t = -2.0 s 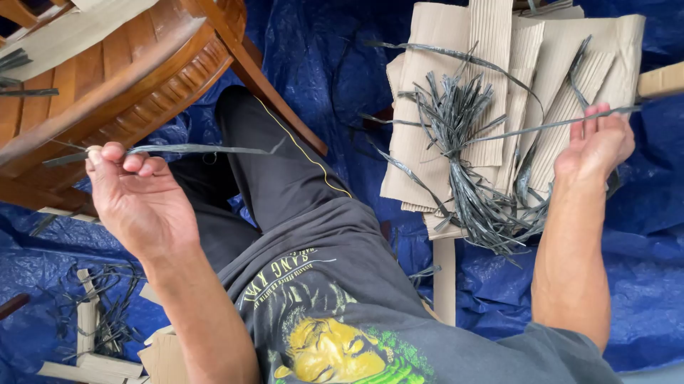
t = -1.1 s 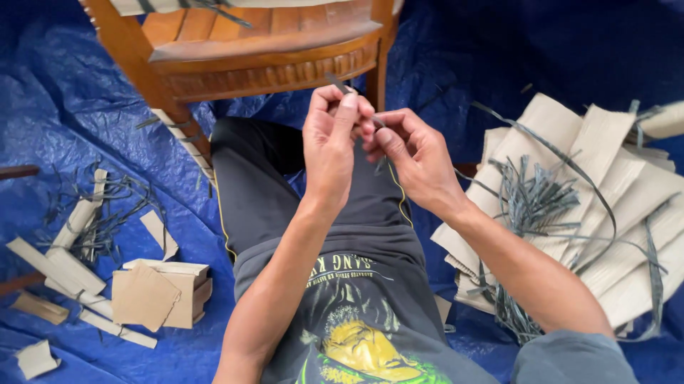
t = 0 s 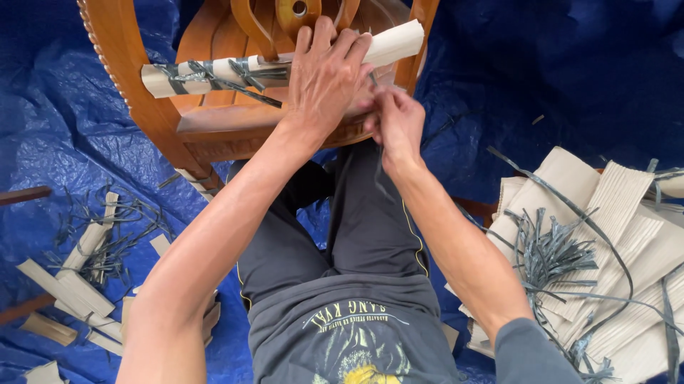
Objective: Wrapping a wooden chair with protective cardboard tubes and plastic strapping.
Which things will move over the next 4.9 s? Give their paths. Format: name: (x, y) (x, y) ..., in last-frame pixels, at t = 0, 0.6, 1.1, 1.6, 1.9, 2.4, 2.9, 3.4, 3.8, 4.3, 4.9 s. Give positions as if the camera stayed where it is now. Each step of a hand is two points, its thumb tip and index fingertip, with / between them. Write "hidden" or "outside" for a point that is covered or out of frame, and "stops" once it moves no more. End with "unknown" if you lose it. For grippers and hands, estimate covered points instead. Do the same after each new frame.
dark grey plastic strip: (379, 133) (353, 120) (361, 90) (367, 83) (363, 82) (356, 76) (369, 40) (366, 28) (368, 44) (361, 54) (363, 48)
cardboard tube sleeve: (283, 68) (283, 69) (282, 78) (285, 73) (281, 72) (276, 66) (281, 67) (279, 68) (286, 68) (283, 69) (270, 62)
left hand: (366, 69)/(363, 34) (363, 62)/(358, 43) (352, 53)/(349, 38) (345, 57)/(340, 38) (359, 34)/(344, 37) (355, 43)/(344, 41) (353, 58)/(357, 50) (351, 43)/(354, 39) (364, 42)/(357, 33) (363, 24)/(356, 15) outside
right hand: (380, 88)/(368, 92) (385, 50)/(362, 53) (375, 46)/(368, 76) (381, 32)/(351, 50) (376, 41)/(356, 67) (360, 78)/(350, 82) outside outside (357, 75)/(367, 45) (355, 75)/(344, 83) (366, 89)/(361, 96)

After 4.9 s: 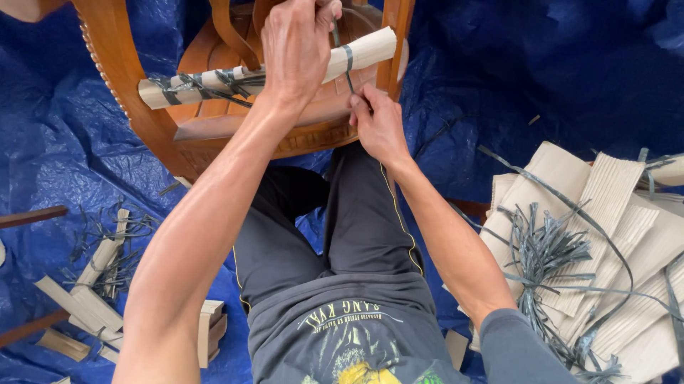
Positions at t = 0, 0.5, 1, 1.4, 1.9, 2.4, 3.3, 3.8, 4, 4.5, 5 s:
dark grey plastic strip: (348, 58) (358, 52) (364, 49) (356, 42) (359, 40) (357, 49) (359, 49) (354, 46) (354, 47) (353, 45) (359, 41)
left hand: (337, 2)/(331, 9) (355, 52)/(341, 43) (361, 46)/(345, 39) (351, 45)/(353, 27) (340, 40)/(340, 28) (350, 43)/(358, 15) (349, 12)/(351, 2) (353, 13)/(349, 13) (353, 14)/(349, 14) (351, 14)/(346, 16) (349, 38)/(342, 37)
right hand: (355, 97)/(351, 104) (358, 59)/(364, 58) (357, 42)/(351, 43) (360, 34)/(356, 52) (364, 33)/(364, 50) (366, 51)/(366, 42) (365, 83)/(367, 83) (368, 74)/(367, 61) (380, 70)/(371, 54) (355, 66)/(352, 58) (373, 26)/(371, 34)

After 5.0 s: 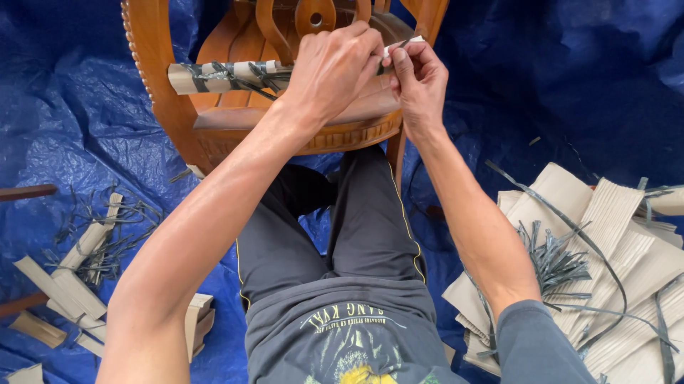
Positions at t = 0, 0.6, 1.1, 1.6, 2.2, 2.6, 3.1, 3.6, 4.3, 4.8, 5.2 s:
dark grey plastic strip: (386, 60) (388, 57) (383, 63) (387, 68) (386, 76) (384, 82) (386, 84) (383, 81) (379, 61) stops
bundle of dark grey plastic strips: (547, 272) (547, 272) (547, 272) (547, 272) (547, 272) (547, 272) (547, 272) (547, 272) (547, 272) (547, 272) (608, 341)
left hand: (378, 55)/(372, 53) (382, 55)/(379, 42) (388, 60)/(387, 37) (387, 52)/(395, 13) (385, 57)/(391, 48) (379, 66)/(378, 64) (381, 76)/(386, 59) (389, 64)/(386, 60) (417, 214)/(424, 202) (432, 231)/(439, 226) (433, 231)/(438, 227)
right hand: (399, 47)/(396, 54) (389, 50)/(386, 62) (385, 60)/(389, 69) (389, 68)/(394, 63) (388, 71)/(395, 70) (390, 73)/(400, 78) (393, 77)/(400, 79) (380, 97)/(384, 98) (504, 252)/(508, 246) (503, 291)/(507, 291) (485, 294)/(490, 295)

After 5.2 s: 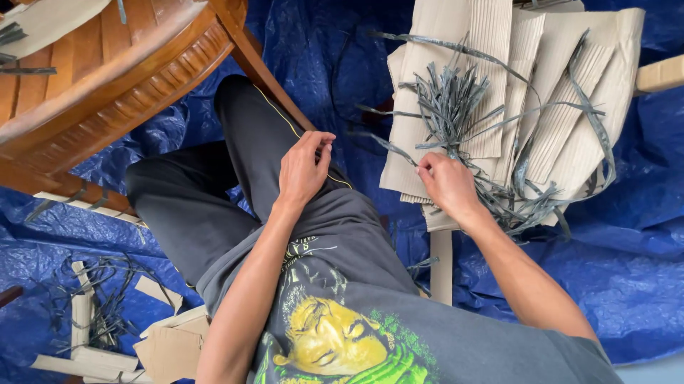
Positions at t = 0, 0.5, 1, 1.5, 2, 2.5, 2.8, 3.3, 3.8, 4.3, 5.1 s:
dark grey plastic strip: (534, 109) (534, 109) (534, 109) (515, 114) (446, 81) (263, 82) (193, 39) (209, 78) (161, 26) outside (168, 2)
bundle of dark grey plastic strips: (460, 158) (460, 164) (441, 145) stops
cardboard tube sleeve: (51, 21) (51, 21) (51, 21) (51, 21) (51, 21) (44, 62) (72, 85) (84, 104) (38, 98) (7, 85) (35, 87)
left hand: (329, 145)/(332, 137) (328, 146)/(331, 138) (327, 146)/(330, 138) (327, 146)/(330, 138) (311, 144)/(315, 136) outside (174, 18)/outside (182, 9)/outside outside (155, 5)/outside (171, 3)/outside
right hand: (419, 171)/(425, 169) (449, 155)/(445, 156) (450, 148)/(452, 145) (490, 128)/(491, 123) (440, 105)/(432, 108) (259, 65)/(257, 79) (196, 31)/(196, 47) (185, 34)/(182, 32) (190, 27)/(191, 44) outside (191, 38)/(188, 35)

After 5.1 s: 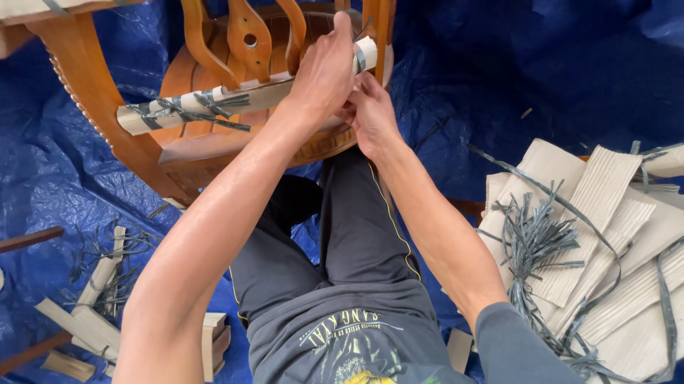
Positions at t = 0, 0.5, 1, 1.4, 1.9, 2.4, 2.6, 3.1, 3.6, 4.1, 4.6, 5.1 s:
dark grey plastic strip: (360, 60) (354, 63) (359, 64) (373, 44) (363, 42) (377, 53) (373, 55) (363, 62) (379, 58) (380, 60) (379, 36) (368, 33)
left hand: (351, 53)/(339, 37) (347, 36)/(343, 11) (355, 19)/(353, 10) (364, 54)/(367, 40) (368, 35)/(365, 24) (374, 48)/(364, 42) (381, 36)/(370, 32) (358, 57)/(366, 33) (380, 31)/outside (377, 36)/(367, 9) (364, 20)/(353, 4) (364, 64)/(354, 52)
right hand: (348, 81)/(345, 77) (352, 91)/(351, 97) (375, 105)/(378, 105) (386, 43)/(392, 37) (371, 53)/(372, 45) (367, 48)/(362, 52) (364, 51)/(358, 59) (369, 61)/(371, 56) (377, 54)/(389, 54) (379, 54)/(391, 57) (367, 69)/(375, 73) (371, 40)/(373, 37)

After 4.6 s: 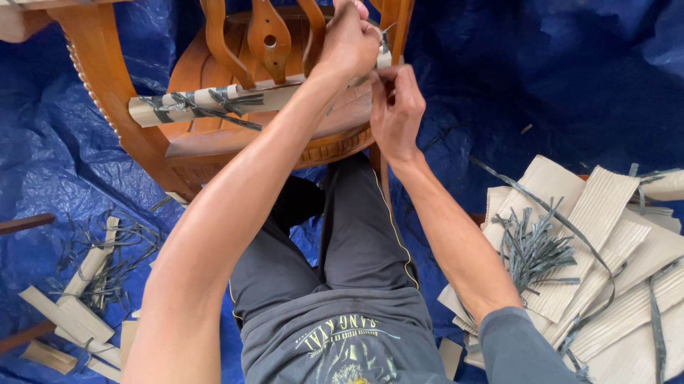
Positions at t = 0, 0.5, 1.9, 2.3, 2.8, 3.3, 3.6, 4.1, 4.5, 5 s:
dark grey plastic strip: (384, 49) (374, 45) (381, 50) (380, 59) (378, 58) (378, 66) (380, 67) (378, 68) (381, 74) (376, 74)
left hand: (370, 34)/(361, 18) (369, 73)/(360, 62) (377, 41)/(368, 39) (368, 56)/(365, 45) (372, 63)/(372, 38) (370, 61)/(370, 35) (362, 61)/(366, 27) (367, 48)/(375, 46) (368, 57)/(366, 51) (367, 54)/(372, 51)
right hand: (372, 78)/(379, 82) (377, 52)/(378, 49) (374, 57)/(375, 57) (379, 54)/(382, 62) (379, 57)/(381, 64) (379, 66)/(384, 67) (380, 69)/(386, 64) (376, 64)/(383, 60) (379, 64)/(387, 63) (374, 68)/(385, 66)

